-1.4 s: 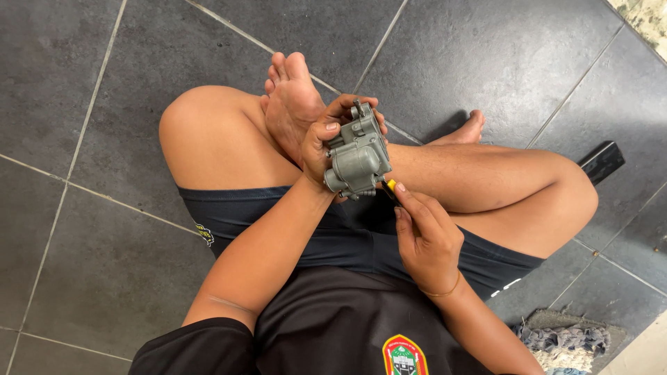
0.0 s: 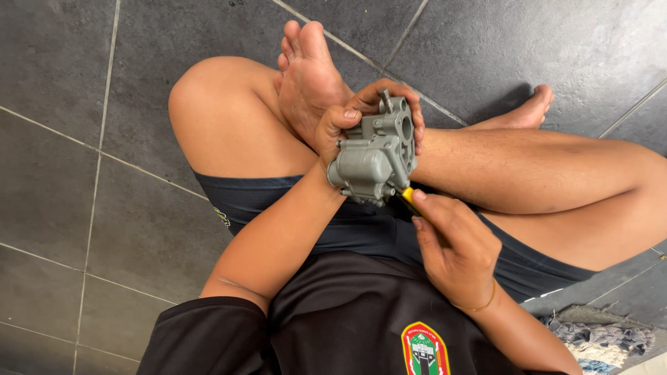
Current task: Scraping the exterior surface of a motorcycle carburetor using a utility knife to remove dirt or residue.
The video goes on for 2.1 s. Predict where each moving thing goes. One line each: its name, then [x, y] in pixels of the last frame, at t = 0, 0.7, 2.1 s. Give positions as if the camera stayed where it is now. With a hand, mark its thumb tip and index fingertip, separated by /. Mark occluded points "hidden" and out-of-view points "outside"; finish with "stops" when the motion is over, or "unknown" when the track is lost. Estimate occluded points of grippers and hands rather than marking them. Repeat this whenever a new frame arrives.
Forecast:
gray metal carburetor: [373, 156] [378, 153] [383, 146]
yellow and black utility knife: [414, 201] [433, 218] [436, 210]
left hand: [355, 122]/[414, 99] [362, 121]/[397, 93] [372, 109]/[398, 92]
right hand: [419, 210]/[415, 195] [431, 218]/[430, 197] [443, 217]/[438, 195]

